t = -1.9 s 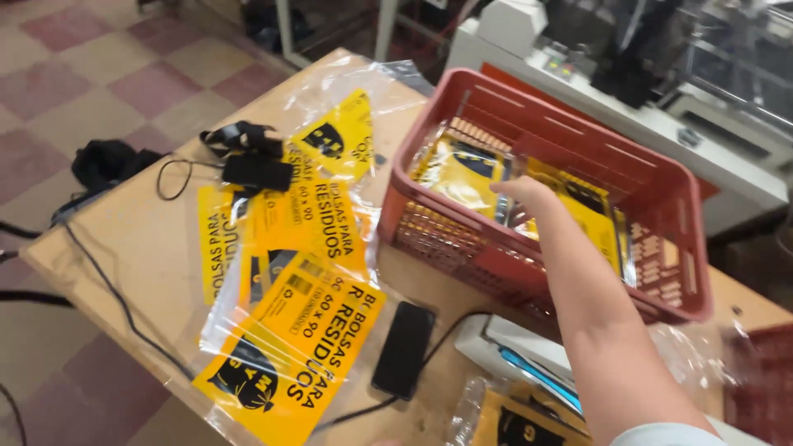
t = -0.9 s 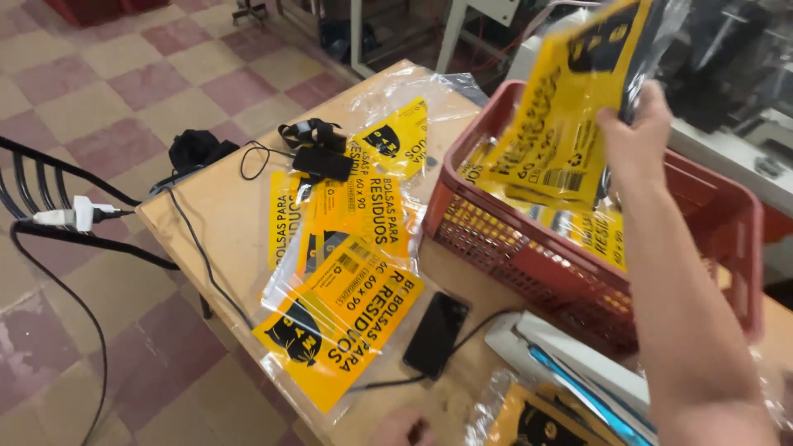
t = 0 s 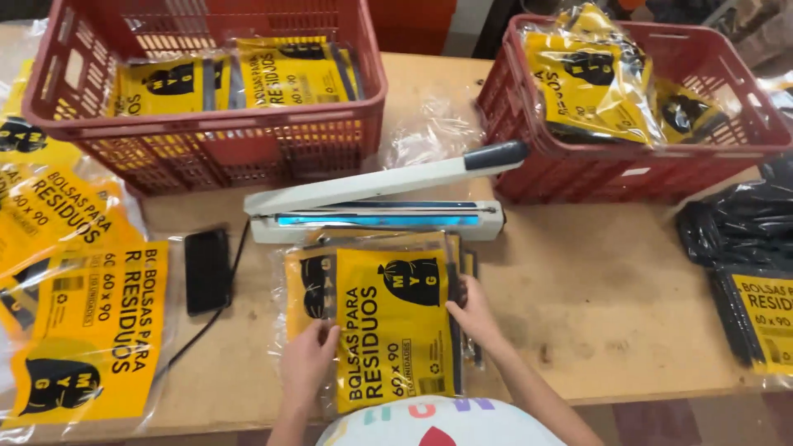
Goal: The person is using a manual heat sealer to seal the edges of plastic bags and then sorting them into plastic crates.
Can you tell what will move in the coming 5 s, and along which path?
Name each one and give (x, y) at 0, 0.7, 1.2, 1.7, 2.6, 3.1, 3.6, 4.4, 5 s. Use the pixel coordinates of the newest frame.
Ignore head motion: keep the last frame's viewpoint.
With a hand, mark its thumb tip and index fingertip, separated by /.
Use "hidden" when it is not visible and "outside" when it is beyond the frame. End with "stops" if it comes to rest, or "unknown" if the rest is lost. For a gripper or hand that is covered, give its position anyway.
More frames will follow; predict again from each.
yellow 60x90 trash bag pack: (394, 322) (385, 320) (375, 308) (379, 294) (378, 290) (380, 287) (387, 278) (387, 281) (385, 292)
left hand: (341, 330)/(339, 339) (335, 272)/(338, 274) (323, 247)/(328, 254) (322, 231)/(323, 238) (315, 219)/(315, 225) (331, 227)/(331, 244) (364, 260)/(349, 267) (365, 279)/(349, 273) (351, 299)/(355, 294)
right hand: (444, 301)/(449, 282) (431, 262)/(436, 253) (428, 254)/(442, 248) (431, 218)/(445, 214) (384, 169)/(405, 181) (382, 182)/(406, 198) (383, 185)/(411, 197) (385, 181)/(406, 189) (365, 221)/(382, 228)

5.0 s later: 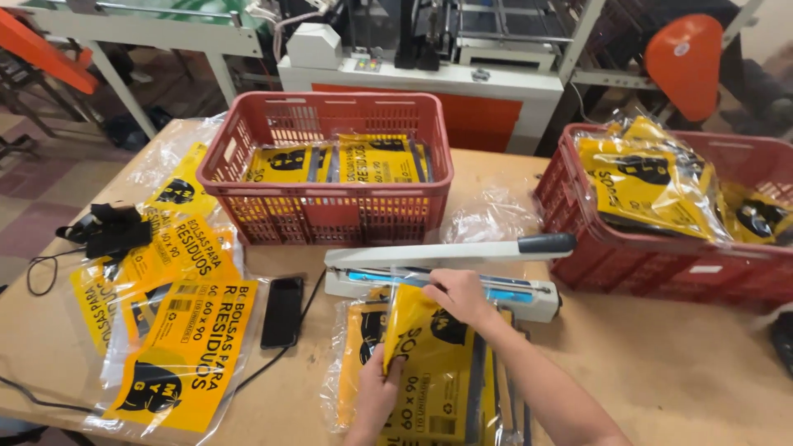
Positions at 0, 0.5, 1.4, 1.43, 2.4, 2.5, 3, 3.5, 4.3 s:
yellow 60x90 trash bag pack: (434, 359) (429, 390) (667, 177) (652, 177) (638, 194) stops
yellow 60x90 trash bag pack: hidden hidden (428, 390) (427, 390) (427, 364) stops
white heat sealer lever with dark handle: (449, 253) (449, 253) (449, 253) (449, 253) (449, 253) (449, 253) (433, 265) stops
left hand: (402, 358)/(405, 354) (402, 376)/(401, 369) (417, 343)/(408, 333) (411, 344)/(402, 337) (380, 298)/(381, 304) (381, 298)/(382, 302) (376, 298)/(376, 306) (397, 304)/(390, 318) (411, 337)/(394, 341)
right hand: (423, 284)/(438, 294) (514, 277)/(508, 299) (769, 176)/outside (751, 186)/(773, 178) (483, 293)/(489, 295) (479, 284)/(484, 287) (434, 247)/(452, 259) (439, 257)/(457, 268) (438, 259)/(463, 272)

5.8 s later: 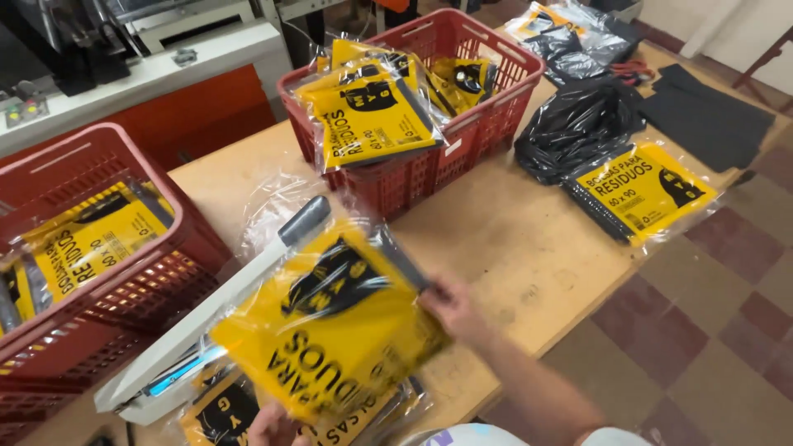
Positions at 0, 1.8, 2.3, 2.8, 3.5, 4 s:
yellow 60x90 trash bag pack: (332, 320) (378, 95) stops
yellow 60x90 trash bag pack: hidden outside outside outside (225, 433) outside
left hand: (299, 428)/(280, 406) (66, 323)/(41, 312) (23, 340)/(21, 343) outside (314, 428)/(305, 439) outside

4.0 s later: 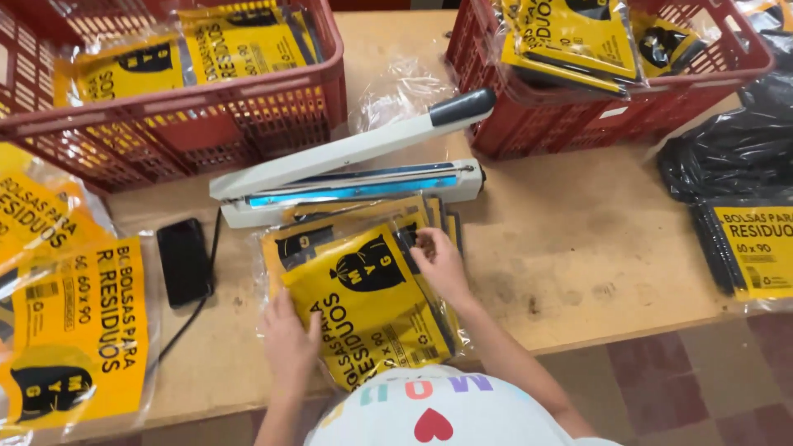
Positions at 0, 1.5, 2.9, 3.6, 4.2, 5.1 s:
yellow 60x90 trash bag pack: (369, 307) (368, 263) (365, 257) (366, 256) (373, 259) (578, 16)
white heat sealer lever with dark handle: (353, 147) (353, 147) (347, 172) (348, 169) (355, 141) (355, 141)
left hand: (319, 312)/(291, 288) (298, 205)/(300, 210) (330, 229)/(328, 238) (333, 241)/(324, 241) (329, 262)/(331, 260) (343, 267)/(322, 255)
right hand: (413, 250)/(414, 235) (415, 170)/(421, 168) (358, 157)/(382, 169) (356, 154)/(382, 167) (409, 206)/(421, 177) outside

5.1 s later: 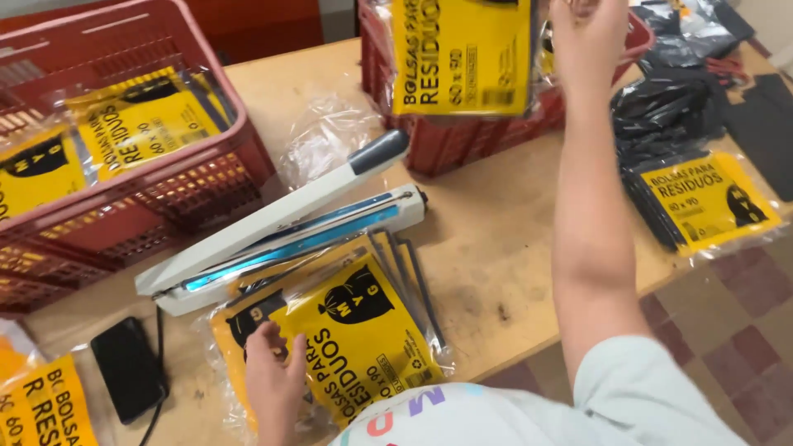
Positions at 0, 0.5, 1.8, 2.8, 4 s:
yellow 60x90 trash bag pack: (357, 341) (355, 339) (321, 317) (322, 318) (336, 319)
white heat sealer lever with dark handle: (275, 214) (275, 214) (287, 227) (295, 228) (284, 201)
left hand: (301, 333)/(277, 325) (276, 332)/(276, 331) (234, 284)/(241, 289) (284, 309)/(272, 324) (290, 342)/(295, 347)
right hand: outside (368, 266)/(373, 259) (287, 212)/(312, 210) (290, 201)/(326, 214) (385, 308)/(381, 295)

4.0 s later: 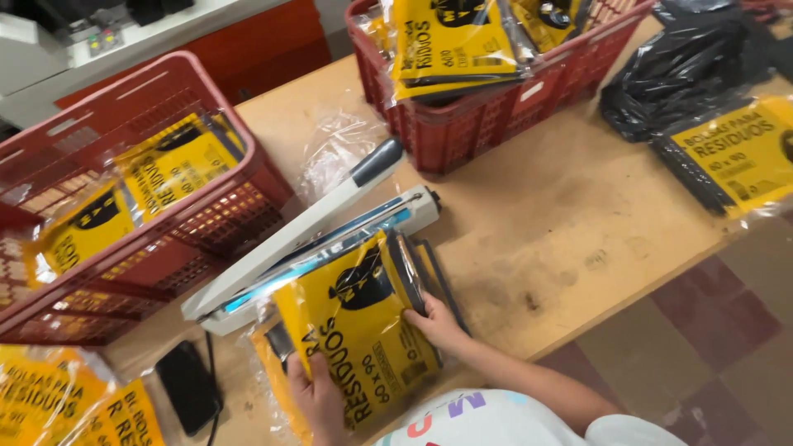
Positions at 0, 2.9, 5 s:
yellow 60x90 trash bag pack: (359, 328) (471, 18) (471, 18)
yellow 60x90 trash bag pack: (176, 167) (179, 169) (107, 159)
right hand: (403, 312)/(400, 300) (230, 195)/(200, 170) (112, 143)/(106, 132)

